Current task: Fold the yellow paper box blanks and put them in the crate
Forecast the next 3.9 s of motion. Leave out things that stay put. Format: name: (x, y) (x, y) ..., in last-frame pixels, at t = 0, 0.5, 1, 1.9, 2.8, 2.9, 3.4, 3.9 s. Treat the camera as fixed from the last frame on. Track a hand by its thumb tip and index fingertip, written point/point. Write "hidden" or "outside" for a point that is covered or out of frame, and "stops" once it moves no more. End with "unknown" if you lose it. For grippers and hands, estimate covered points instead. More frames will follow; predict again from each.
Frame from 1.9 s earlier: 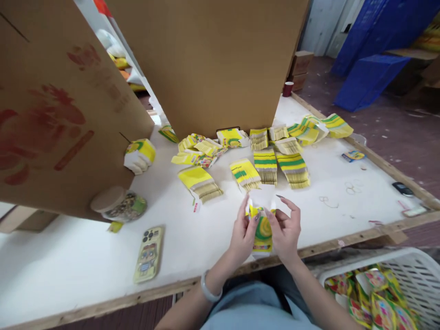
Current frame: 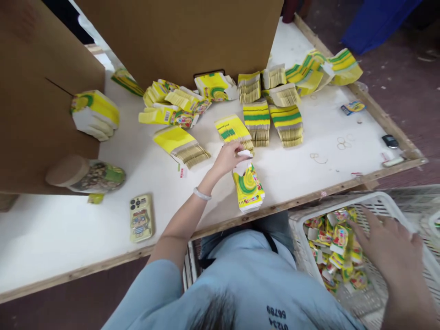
yellow paper box blank: (247, 181) (255, 171) (268, 179) (256, 237) (323, 230) (347, 247) hidden hidden
yellow paper box blank: hidden (250, 184) (250, 184) (250, 184) (250, 184) (249, 181) (258, 173) (258, 184)
left hand: (251, 154)/(243, 151) (240, 157)/(248, 152) (265, 204)/(269, 172) (246, 214)/(252, 198) (254, 172)/(252, 158) (253, 159)/(245, 149) (244, 156)/(250, 156) (242, 173)/(245, 186)
right hand: (349, 216)/(353, 207) (251, 173)/(258, 156) unknown

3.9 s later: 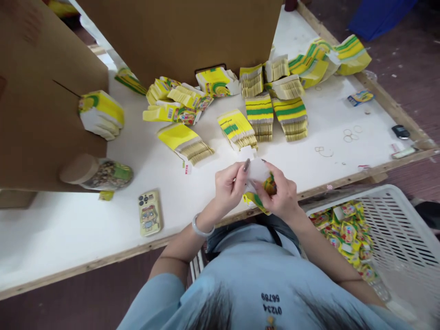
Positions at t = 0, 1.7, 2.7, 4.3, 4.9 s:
yellow paper box blank: (261, 178) (259, 233) hidden hidden hidden
yellow paper box blank: (252, 199) (252, 199) (253, 173) (268, 192) (260, 224)
left hand: (245, 166)/(248, 180) (250, 212)/(256, 193) (253, 146)/(248, 148) (257, 195)/(248, 171) (249, 213)/(259, 197)
right hand: (251, 185)/(259, 165) (268, 222)/(260, 209) (341, 199)/(346, 184) (273, 194)/(273, 179) (268, 228)/(258, 212)

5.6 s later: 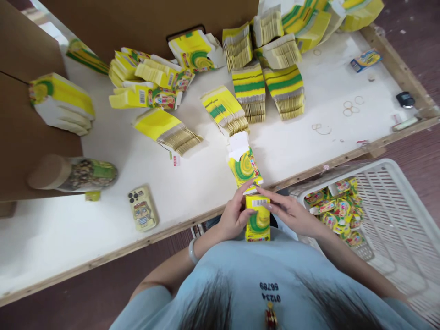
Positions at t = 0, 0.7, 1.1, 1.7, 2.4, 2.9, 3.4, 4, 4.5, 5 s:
yellow paper box blank: (243, 165) (250, 151) (261, 163) (272, 168) (270, 174) (266, 174) (261, 186) (261, 190) (257, 216) (253, 222)
right hand: (263, 207)/(250, 195) (281, 162)/(292, 138) (260, 160)/(259, 143) (279, 161)/(264, 149) (274, 169)/(271, 147) (272, 169)/(265, 169) (273, 186)/(284, 168) (270, 185)/(275, 165) (267, 200)/(264, 200) (266, 229)/(255, 207)

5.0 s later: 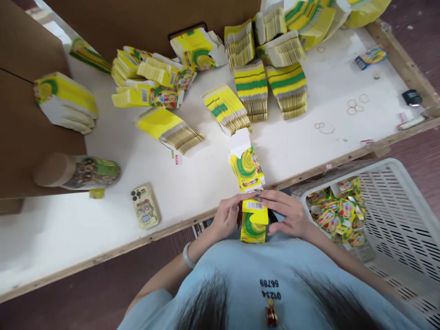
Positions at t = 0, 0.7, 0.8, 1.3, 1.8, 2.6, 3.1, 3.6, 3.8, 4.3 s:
yellow paper box blank: (254, 221) (259, 217) (265, 215) (344, 214) hidden hidden hidden hidden hidden hidden
yellow paper box blank: (246, 164) (246, 164) (246, 164) (246, 164) (256, 150) (269, 166) (260, 219) (258, 218) (259, 219) (338, 215)
left hand: (240, 204)/(257, 195) (252, 198)/(257, 178) (261, 196)/(266, 174) (259, 147)/(248, 124) (243, 128)/(246, 136) (262, 178)/(269, 168) (254, 205)/(258, 199) (252, 200)/(260, 187) (254, 201)/(261, 186) (251, 150)/(236, 130)
right hand: (268, 227)/(257, 206) (267, 210)/(255, 196) (274, 205)/(264, 192) (337, 194)/(329, 187) (258, 158)/(271, 132) (284, 159)/(275, 161) (269, 196)/(261, 203) (262, 213)/(255, 195) (263, 213)/(255, 193) (329, 188)/(320, 188)

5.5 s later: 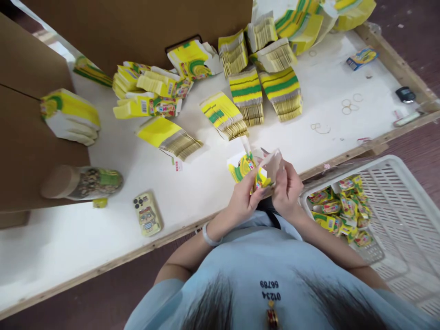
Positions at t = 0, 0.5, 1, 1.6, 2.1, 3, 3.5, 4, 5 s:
yellow paper box blank: (265, 173) (261, 204) (263, 219) (261, 216) hidden hidden hidden hidden hidden
yellow paper box blank: (241, 167) (241, 167) (241, 167) (241, 167) (241, 167) (259, 182) (270, 190) (261, 218) (264, 216)
left hand: (263, 190)/(267, 165) (254, 201)/(252, 179) (253, 206)/(265, 194) (255, 206)/(256, 182) (242, 143)/(234, 138) (259, 165)/(247, 143) (274, 192)/(272, 176) (273, 228)/(249, 180) (255, 210)/(238, 183)
right hand: (277, 173)/(268, 160) (270, 193)/(267, 189) (273, 232)/(259, 207) (267, 208)/(256, 194) (326, 182)/(328, 172) unknown

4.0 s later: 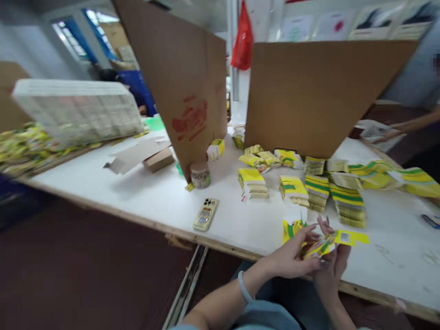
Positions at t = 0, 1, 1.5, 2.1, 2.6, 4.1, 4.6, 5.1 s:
yellow paper box blank: (326, 245) (311, 265) (308, 288) (310, 285) (313, 285) hidden hidden hidden
yellow paper box blank: (294, 230) (294, 230) (294, 230) (294, 230) (294, 230) (345, 211) (321, 232) (316, 264)
left hand: (329, 272)/(316, 225) (312, 251)/(297, 228) (304, 257)/(309, 250) (308, 263)/(315, 250) (310, 263)/(318, 243) (334, 255)/(335, 220) (306, 243)/(303, 224) (300, 255)/(307, 244)

